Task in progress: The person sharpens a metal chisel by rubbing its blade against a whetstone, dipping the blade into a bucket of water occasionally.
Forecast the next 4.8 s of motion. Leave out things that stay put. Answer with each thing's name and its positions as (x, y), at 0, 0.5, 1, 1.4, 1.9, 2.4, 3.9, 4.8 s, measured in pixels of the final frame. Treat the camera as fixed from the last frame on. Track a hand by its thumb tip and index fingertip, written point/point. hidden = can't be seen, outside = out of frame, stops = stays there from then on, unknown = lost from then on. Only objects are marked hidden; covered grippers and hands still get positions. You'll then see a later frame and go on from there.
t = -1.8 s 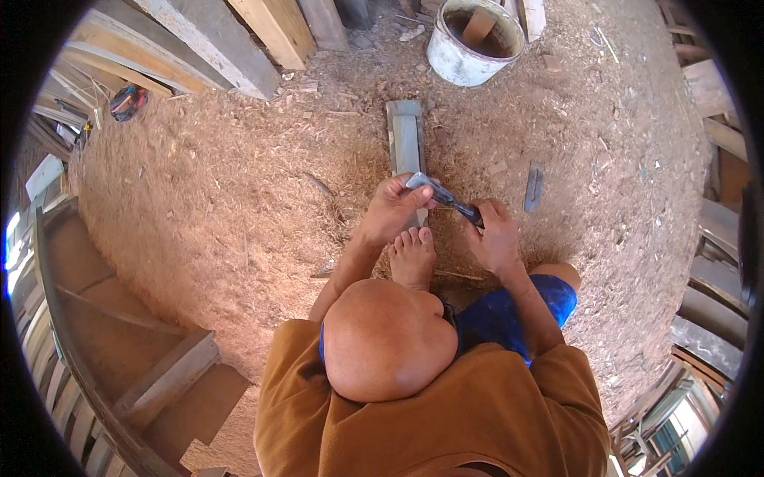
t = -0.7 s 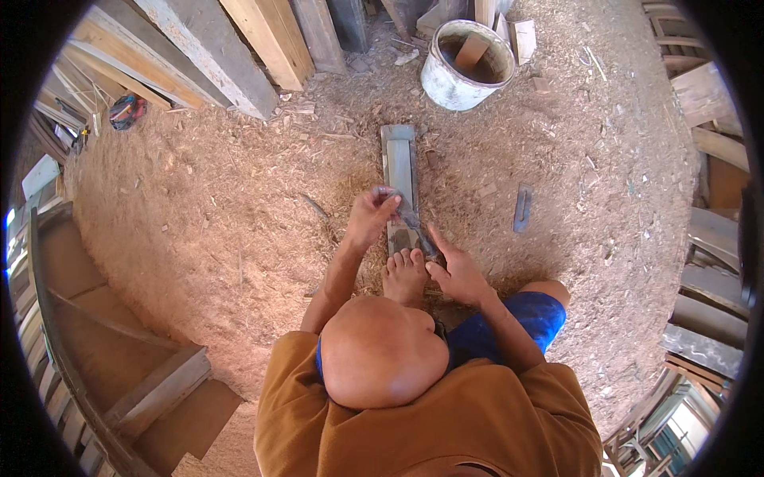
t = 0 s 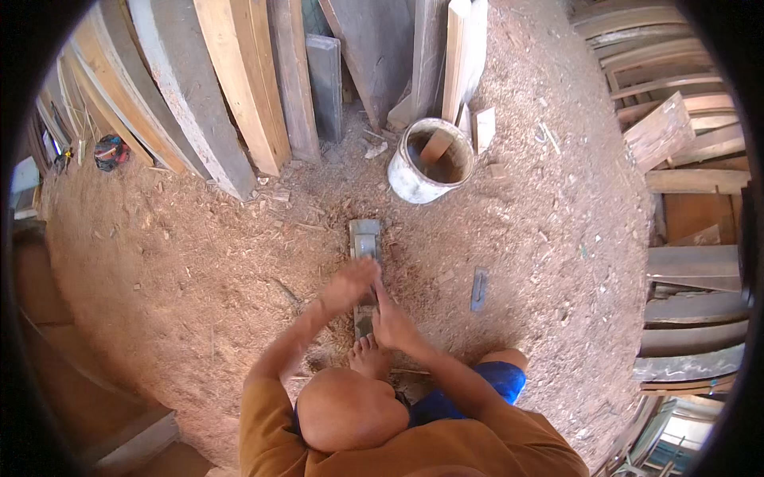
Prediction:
metal chisel with dark handle: (377, 287) (381, 275) (378, 278) (378, 311) (379, 304) (373, 297) (377, 277) (383, 295)
left hand: (366, 289)/(376, 270) (373, 276)/(378, 264) (369, 277)/(379, 262) (374, 302)/(379, 286) (372, 295)/(378, 278) (372, 292)/(375, 276) (377, 274)/(377, 256) (359, 269)/(365, 268)
right hand: (375, 312)/(383, 278) (378, 303)/(386, 271) (380, 303)/(387, 270) (379, 325)/(385, 293) (374, 324)/(384, 294) (373, 316)/(382, 284) (380, 298)/(388, 269) (395, 317)/(393, 293)

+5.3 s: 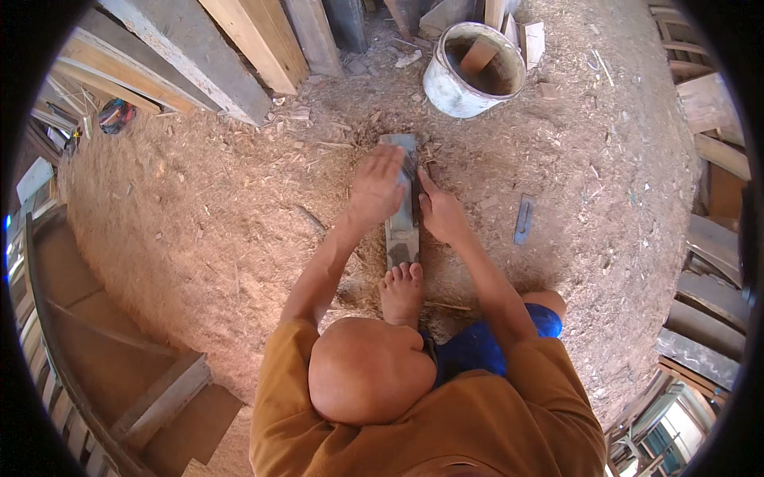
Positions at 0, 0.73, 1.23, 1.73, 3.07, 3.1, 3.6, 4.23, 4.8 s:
metal chisel with dark handle: (417, 181) (415, 211) (411, 228) (407, 238) (504, 232) (503, 229) (442, 231) stops
left hand: (400, 181)/(397, 153) (401, 220)/(406, 189) (399, 239)/(401, 211) (377, 197)/(382, 200) (502, 75)/(484, 60) (505, 76)/(487, 56) (454, 178)/(429, 135) (433, 187)/(433, 187) (410, 188)/(423, 176)
right hand: (424, 199)/(423, 170) (423, 228)/(421, 197) (421, 246)/(414, 215) (421, 259)/(424, 226) (500, 253)/(504, 235) (499, 250)/(503, 233) (446, 256)/(450, 231) (453, 252)/(455, 228) (445, 256)/(440, 236)

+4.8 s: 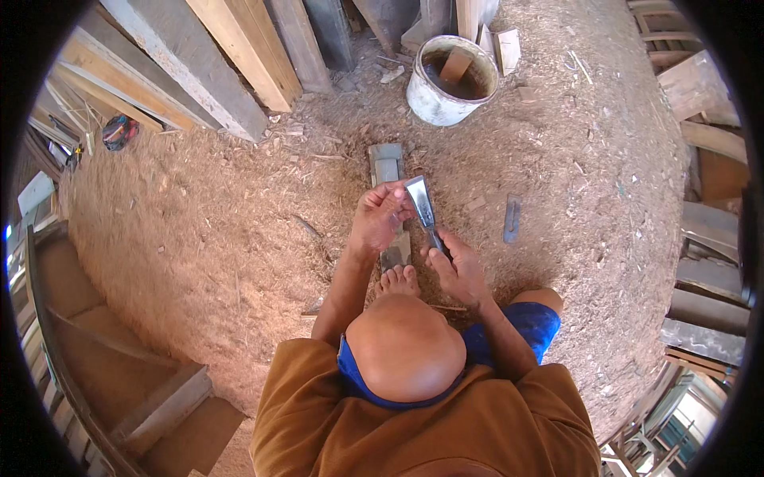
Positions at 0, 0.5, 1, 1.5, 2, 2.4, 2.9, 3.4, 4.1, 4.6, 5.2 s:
metal chisel with dark handle: (429, 224) (423, 232) (421, 235) (420, 234) (422, 234) (418, 249) (404, 216) (399, 215) (405, 227) (406, 222) (398, 184)
left hand: (397, 189)/(409, 178) (404, 200)/(410, 176) (403, 201)/(405, 177) (402, 201)/(406, 179) (402, 201)/(405, 179) (397, 211)/(391, 193) (392, 220)/(400, 198) (396, 216)/(396, 205) (403, 220)/(407, 203) (401, 217)/(403, 198) (391, 193)/(397, 174)
right hand: (435, 252)/(429, 235) (428, 254)/(415, 242) (425, 256)/(412, 243) (425, 255)/(412, 241) (427, 256)/(413, 243) (426, 272)/(425, 237) (405, 243)/(410, 209) (403, 237)/(405, 206) (406, 239)/(412, 202) (403, 236)/(410, 197) (399, 206)/(405, 178)

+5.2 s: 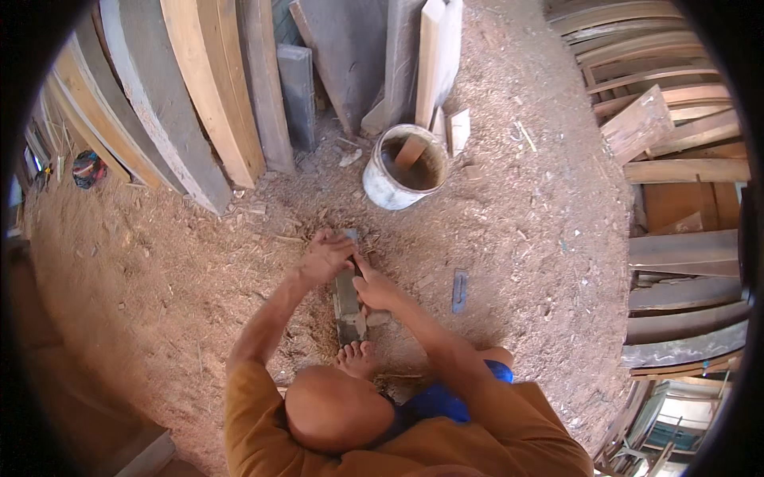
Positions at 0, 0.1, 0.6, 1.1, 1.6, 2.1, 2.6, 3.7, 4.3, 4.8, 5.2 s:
metal chisel with dark handle: (356, 266) (357, 276) (358, 273) (358, 273) (359, 279) (359, 276) (364, 285) (366, 333) (364, 315) (361, 303) (367, 331)
left hand: (350, 274)/(356, 257) (351, 284)/(357, 268) (355, 284)/(356, 264) (357, 285)/(357, 265) (356, 289)/(356, 268) (356, 288)/(357, 264) (358, 290)/(359, 269) (366, 318)/(364, 301) (361, 307)/(360, 289) (357, 300)/(357, 282) (364, 320)/(364, 301)
right hand: (357, 287)/(363, 260) (359, 297)/(365, 269) (360, 298)/(366, 269) (363, 299)/(365, 274) (361, 297)/(363, 274) (368, 300)/(368, 279) (366, 305)/(366, 282) (368, 334)/(369, 304) (364, 327)/(367, 299) (359, 316)/(364, 287) (365, 335)/(371, 305)

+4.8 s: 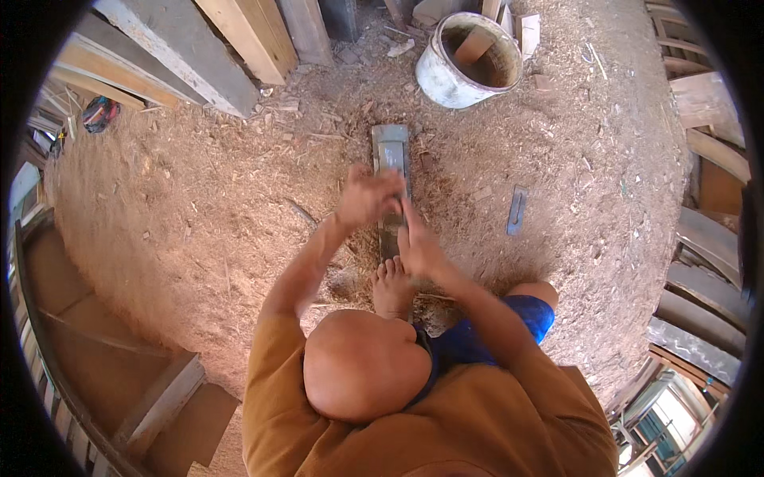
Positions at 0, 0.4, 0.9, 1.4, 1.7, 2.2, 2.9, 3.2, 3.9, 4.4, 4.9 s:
metal chisel with dark handle: (402, 212) (407, 245) (407, 241) (406, 240) (433, 141) (406, 211) (407, 181) (404, 186) (401, 213) (398, 221) (411, 224)
left hand: (398, 208)/(398, 187) (404, 231)/(405, 210) (406, 228)/(403, 205) (402, 221)/(402, 199) (393, 134)/(381, 107) (400, 189)/(408, 189) (374, 165)/(366, 151) (393, 188)/(401, 161) (390, 219)/(398, 194) (381, 220)/(370, 196) (382, 196)/(394, 201)
right hand: (399, 227)/(406, 194) (405, 249)/(413, 215) (404, 246)/(411, 211) (405, 244)/(414, 211) (430, 179)/(437, 150) (412, 230)/(422, 195) (413, 198)/(414, 167) (406, 197)/(408, 165) (410, 228)/(409, 194) (409, 237)/(405, 207) (416, 242)/(424, 216)

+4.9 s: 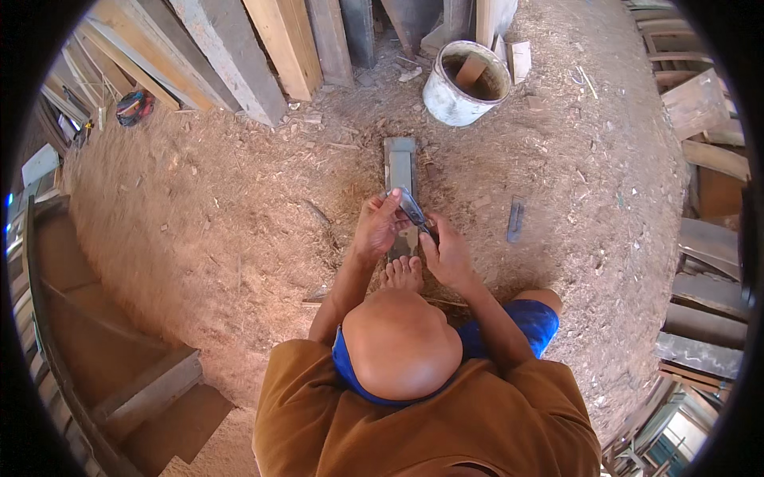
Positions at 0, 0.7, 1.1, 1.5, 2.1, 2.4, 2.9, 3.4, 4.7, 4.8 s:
metal chisel with dark handle: (419, 219) (412, 232) (411, 235) (409, 235) (411, 236) (409, 237) (415, 244) (419, 231) (412, 241) (411, 238)
left hand: (393, 192)/(404, 198) (395, 201)/(397, 183) (396, 204)/(400, 186) (394, 203)/(401, 186) (392, 205)/(397, 187) (391, 205)/(397, 189) (397, 207)/(395, 190) (392, 195)/(387, 182) (409, 226)/(413, 212) (409, 225)/(413, 211)
right hand: (423, 236)/(431, 214) (416, 247)/(406, 250) (414, 246)/(403, 250) (410, 248)/(400, 250) (411, 249)/(403, 251) (410, 250)/(402, 251) (420, 261)/(418, 234) (428, 249)/(423, 223) (410, 251)/(419, 213) (409, 248)/(420, 210)

